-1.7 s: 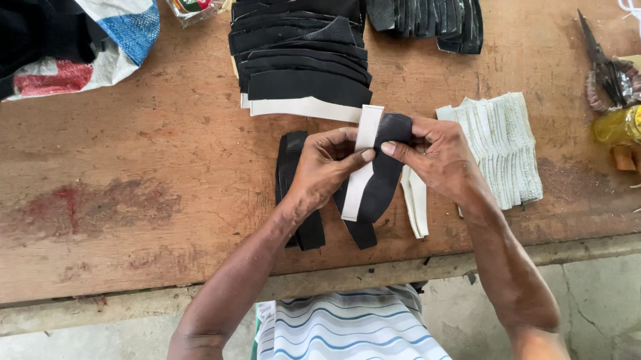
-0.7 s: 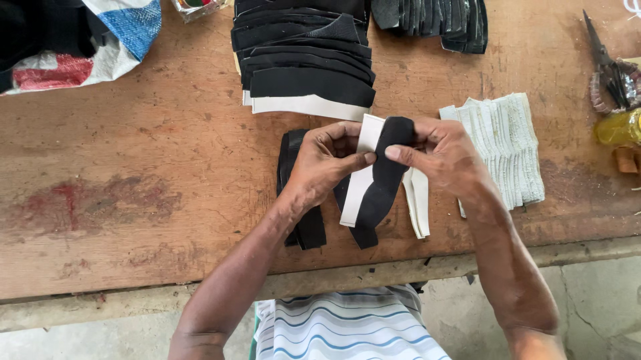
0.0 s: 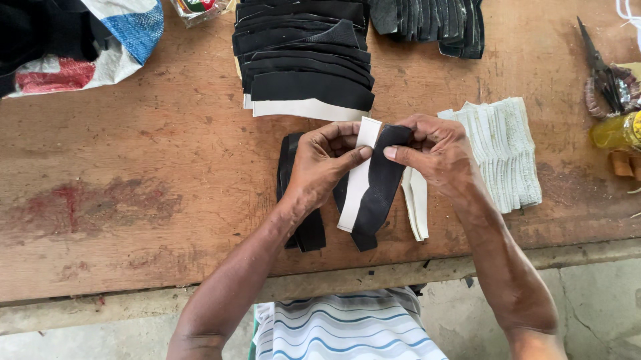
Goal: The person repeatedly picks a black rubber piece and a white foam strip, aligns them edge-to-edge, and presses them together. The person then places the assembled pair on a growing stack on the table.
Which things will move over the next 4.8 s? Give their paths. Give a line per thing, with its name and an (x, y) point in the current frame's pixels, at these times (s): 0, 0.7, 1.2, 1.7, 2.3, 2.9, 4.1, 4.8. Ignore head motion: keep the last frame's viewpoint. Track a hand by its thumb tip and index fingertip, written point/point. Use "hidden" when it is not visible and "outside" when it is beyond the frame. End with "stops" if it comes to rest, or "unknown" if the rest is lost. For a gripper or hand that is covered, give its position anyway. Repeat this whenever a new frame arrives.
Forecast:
joined black rubber and white foam pair: (371, 179) (365, 178) (365, 178) (366, 181) (370, 185) (369, 186) (371, 189) (345, 94)
left hand: (369, 151)/(367, 129) (368, 148)/(365, 126) (367, 150)/(365, 131) (366, 153)/(365, 134) (367, 152)/(368, 144) (364, 147)/(365, 141) (363, 145)/(366, 136) (269, 115)/(245, 89)
right hand: (390, 152)/(390, 136) (384, 151)/(383, 135) (384, 144)/(384, 128) (383, 146)/(384, 133) (379, 147)/(378, 134) (377, 146)/(377, 136) (377, 146)/(376, 141) (371, 107)/(367, 78)

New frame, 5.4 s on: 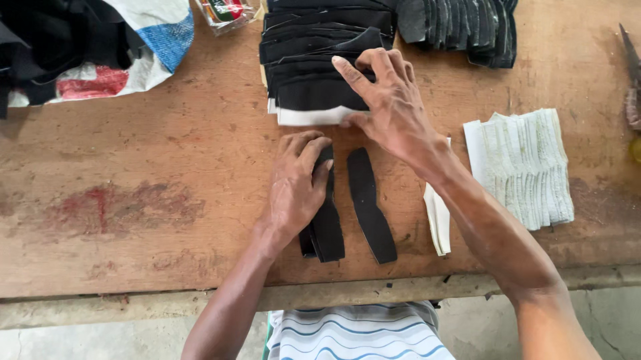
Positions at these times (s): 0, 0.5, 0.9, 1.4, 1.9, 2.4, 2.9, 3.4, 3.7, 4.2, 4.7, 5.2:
joined black rubber and white foam pair: (322, 103) (339, 108) stops
white foam strip: (438, 211) (441, 194) (453, 193) (463, 199) (434, 178) (422, 185) (388, 192) (351, 195) (370, 193) (596, 257) (450, 145) (420, 162)
textured black rubber piece: (327, 213) (327, 213) (327, 213) (327, 213) (327, 213) (327, 213) (327, 213) (323, 197) (342, 196) (487, 276) (377, 165) (357, 172)
smooth black rubber piece: (368, 205) (368, 205) (368, 205) (368, 205) (380, 209) (376, 228) stops
left hand: (327, 164)/(328, 139) (380, 194)/(395, 173) (389, 202)/(414, 173) (436, 212)/(432, 204) (359, 184)/(355, 141) (346, 165)/(350, 132) (316, 186)/(304, 154) (318, 195)/(337, 178) (322, 180)/(326, 163) (336, 204)/(329, 169) (386, 170)/(399, 153) (370, 159)/(375, 150)
right hand: (347, 118)/(337, 62) (442, 164)/(439, 138) (479, 165)/(485, 164) (456, 161)/(461, 152) (423, 182)/(425, 166) (417, 190)/(417, 175) (384, 195)/(383, 186) (348, 199)/(351, 193) (373, 205)/(378, 195) (598, 229)/(591, 228) (455, 139)/(452, 124) (420, 166)/(422, 151)

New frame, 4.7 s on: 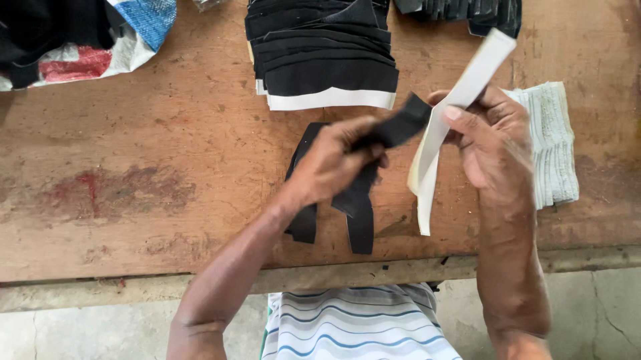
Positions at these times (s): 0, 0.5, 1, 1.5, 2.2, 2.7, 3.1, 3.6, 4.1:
white foam strip: (443, 117) (414, 138) (407, 156) (405, 152) (405, 146) (404, 146) (404, 147) (399, 148) (395, 151)
textured black rubber piece: (373, 145) (352, 152) (354, 160) (366, 149) (371, 148) (372, 149) (373, 149) (371, 144) (368, 148)
left hand: (381, 150)/(396, 132) (364, 138)/(370, 129) (358, 126)/(370, 117) (367, 150)/(372, 126) (376, 156)/(376, 127) (379, 155)/(380, 125) (380, 156)/(379, 127) stops
right hand: (454, 115)/(451, 99) (418, 146)/(421, 130) (413, 150)/(413, 135) (415, 153)/(415, 133) (406, 156)/(411, 142) (404, 154)/(409, 140) (400, 156)/(407, 145) (397, 157)/(398, 145) (391, 159)/(391, 142)

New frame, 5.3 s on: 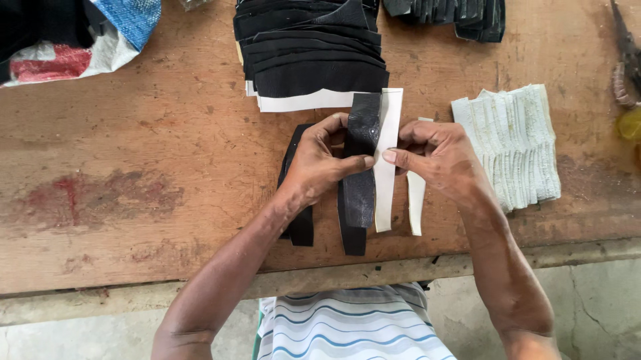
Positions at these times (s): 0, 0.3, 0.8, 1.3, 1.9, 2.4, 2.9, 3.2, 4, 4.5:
white foam strip: (387, 157) (386, 158) (382, 161) (382, 162) (381, 166) (383, 165) (382, 169) (380, 172) (380, 177) (382, 177)
textured black rubber piece: (361, 157) (360, 156) (357, 162) (357, 160) (357, 164) (357, 163) (356, 167) (354, 170) (353, 176) (356, 177)
left hand: (374, 161)/(369, 131) (373, 154)/(369, 133) (365, 148)/(365, 131) (371, 150)/(367, 132) (373, 155)/(368, 131) (376, 154)/(374, 131) (372, 152)/(368, 129) (373, 154)/(370, 129) (367, 139)/(367, 124) (368, 140)/(365, 125)
right hand: (386, 155)/(389, 147) (385, 153)/(387, 142) (385, 150)/(389, 139) (385, 149)/(386, 137) (382, 154)/(383, 144) (385, 149)/(388, 141) (382, 147)/(386, 141) (380, 151)/(385, 146) (387, 144)/(396, 145) (388, 141)/(390, 136)

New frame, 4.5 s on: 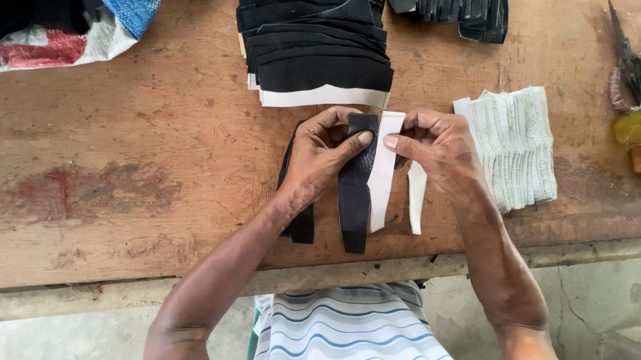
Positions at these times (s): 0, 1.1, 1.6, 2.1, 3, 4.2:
left hand: (369, 137)/(366, 122) (372, 144)/(365, 128) (374, 149)/(372, 125) (373, 143)/(371, 125) (372, 144)/(374, 135) (369, 143)/(373, 129)

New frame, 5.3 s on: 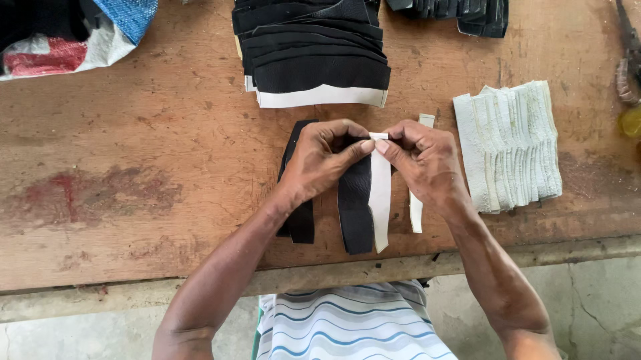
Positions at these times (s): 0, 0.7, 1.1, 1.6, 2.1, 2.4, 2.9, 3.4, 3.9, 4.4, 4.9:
white foam strip: (380, 194) (386, 91) (386, 124) (367, 139) (368, 139) (367, 139) (363, 137) (362, 140) (365, 144) (363, 144) (361, 152)
textured black rubber piece: (356, 193) (399, 122) (410, 132) (397, 137) (396, 140) (394, 146) (391, 142) (390, 143) (391, 148) (390, 147) (386, 153)
left hand: (370, 149)/(371, 143) (338, 121)/(323, 104) (368, 167)/(375, 112) (373, 145)/(373, 145) (373, 149)/(372, 128) (371, 148)/(367, 127) (368, 143)/(367, 124) (370, 147)/(366, 128) (374, 148)/(370, 126) (368, 139)/(370, 122) (371, 144)/(372, 123)
right hand: (380, 146)/(381, 144) (459, 146)/(450, 80) (417, 118)/(455, 68) (401, 131)/(415, 95) (393, 148)/(393, 128) (392, 146)/(397, 126) (385, 144)/(392, 124) (386, 147)/(387, 120) (387, 151)/(386, 134) (388, 145)/(385, 132) (381, 149)/(379, 137)

